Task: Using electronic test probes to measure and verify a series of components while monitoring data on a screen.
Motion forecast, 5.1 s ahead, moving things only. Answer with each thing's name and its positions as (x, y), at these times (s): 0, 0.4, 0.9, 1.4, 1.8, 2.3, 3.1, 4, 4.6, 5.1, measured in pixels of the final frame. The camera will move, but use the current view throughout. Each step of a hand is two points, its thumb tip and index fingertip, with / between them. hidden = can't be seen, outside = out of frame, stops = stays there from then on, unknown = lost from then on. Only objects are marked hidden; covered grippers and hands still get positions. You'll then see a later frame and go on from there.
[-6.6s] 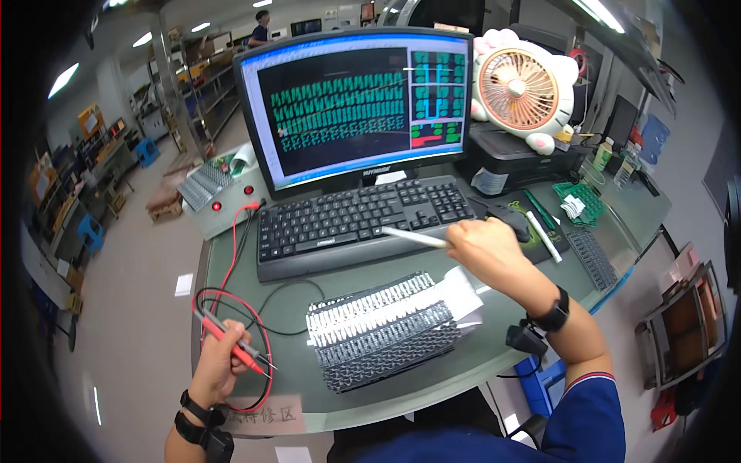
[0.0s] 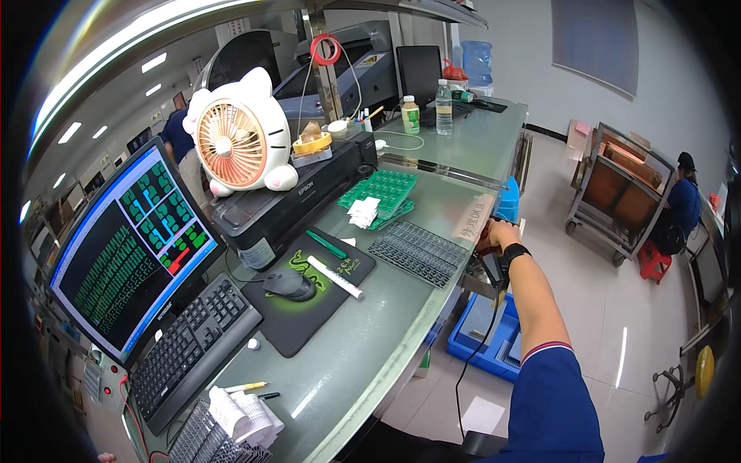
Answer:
red test probe: hidden hidden hidden outside outside outside hidden (120, 438) (110, 421) (122, 437)
gray test probe: hidden hidden hidden outside outside outside (110, 444) (126, 434) (110, 413) (117, 427)
white craft knife with yellow collar: (241, 388) (241, 388) (241, 388) hidden hidden hidden hidden (235, 334) (240, 339) (245, 337)
workbench drawer: (486, 269) (487, 269) (492, 265) (505, 248) (486, 258) (337, 398) (337, 398) hidden hidden hidden
right hand: (489, 234)/(493, 224) (490, 238)/(495, 226) (482, 242)/(489, 226) (517, 232)/(514, 229) (507, 226)/(507, 222) (331, 310)/(316, 294) (261, 376)/(254, 369) (221, 337)/(218, 329) (223, 345)/(221, 336) (227, 344)/(224, 335)

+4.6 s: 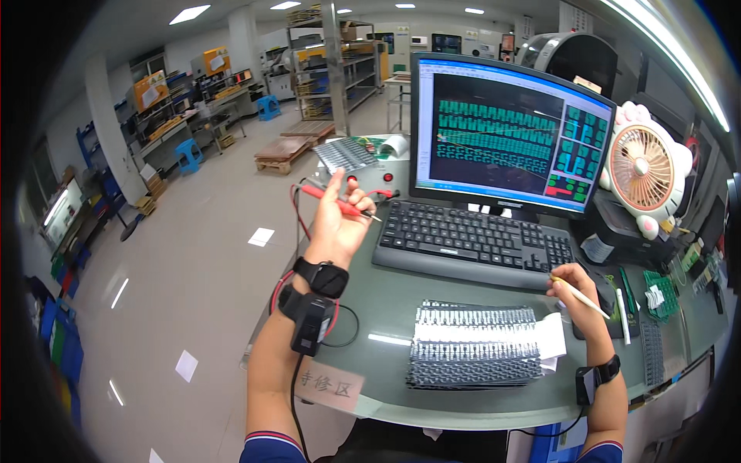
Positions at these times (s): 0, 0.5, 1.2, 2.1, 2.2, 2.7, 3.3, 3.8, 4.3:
red test probe: (333, 201) (348, 230) (378, 241) (379, 264) (364, 255) (368, 293) (357, 285) (362, 290) (356, 288)
gray test probe: (344, 198) (355, 219) (390, 229) (401, 259) (382, 253) (391, 294) (479, 315) (490, 316) (486, 345)
white craft knife with yellow collar: (580, 296) (576, 303) (520, 364) (545, 336) (550, 332) (521, 364) (572, 308) (544, 359) (530, 394)
left hand: (340, 176)/(348, 171) (363, 215)/(371, 205) (400, 222)/(406, 245) (415, 268)/(393, 303) (397, 258)/(379, 291) (392, 310)/(368, 330) (380, 289)/(362, 313) (385, 315)/(384, 304) (380, 313)/(372, 292)
right hand: (556, 283)/(555, 275) (555, 285)/(555, 276) (496, 382)/(497, 314) (469, 292)/(463, 284) (479, 290)/(471, 290) (438, 312)/(435, 296) (488, 276)/(501, 283) (480, 319)/(483, 312) (461, 356)/(472, 337)

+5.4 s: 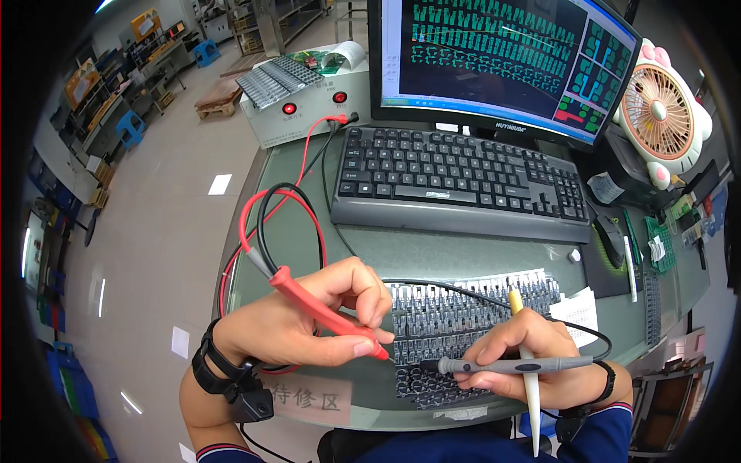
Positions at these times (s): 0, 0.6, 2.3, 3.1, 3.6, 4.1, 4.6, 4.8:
red test probe: (326, 315) (326, 312) (297, 202) (389, 288) (328, 268) (323, 299) (336, 318) (338, 319)
gray test probe: (504, 366) (503, 366) (293, 183) (432, 243) (515, 341) (520, 353) (513, 352) (512, 351)
white craft knife with yellow collar: (528, 367) (528, 368) (600, 249) (512, 307) (548, 345) (549, 353) stops
left hand: (372, 347)/(364, 320) (375, 347)/(367, 314) (324, 193)/(332, 178) (430, 335)/(438, 321) (369, 292)/(363, 281) (366, 331)/(362, 312) (376, 348)/(380, 336) (379, 350)/(380, 339)
right hand: (470, 389)/(482, 354) (469, 389)/(481, 355) (580, 226)/(575, 219) (425, 282)/(431, 278) (493, 364)/(501, 339) (498, 378)/(505, 347) (491, 372)/(497, 345) (491, 371)/(498, 346)

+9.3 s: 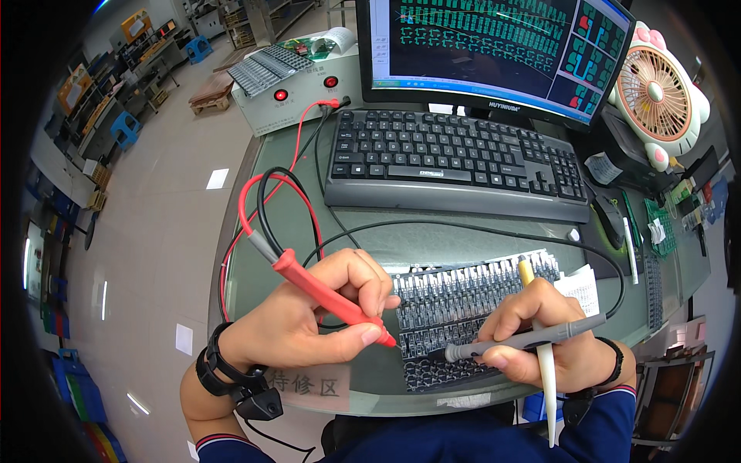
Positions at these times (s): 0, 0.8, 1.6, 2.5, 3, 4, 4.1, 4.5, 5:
red test probe: (332, 300) (326, 272) (371, 301) stops
gray test probe: (519, 341) (341, 233) (397, 264) (399, 260) stops
white craft knife with yellow collar: (543, 346) (521, 390) (494, 404) (498, 403) (505, 396) (494, 397) stops
left hand: (376, 333)/(372, 309) (373, 277)/(353, 307) (410, 321)/(390, 341) (413, 320)/(389, 341) (414, 315)/(398, 345) (415, 318)/(394, 342) (415, 318)/(392, 341) (416, 313)/(398, 342) (414, 319)/(390, 340)
right hand: (484, 365)/(507, 332) (461, 387)/(441, 358) (427, 381)/(451, 374) (426, 381)/(448, 372) (432, 378)/(431, 358) (431, 373)/(447, 363) stops

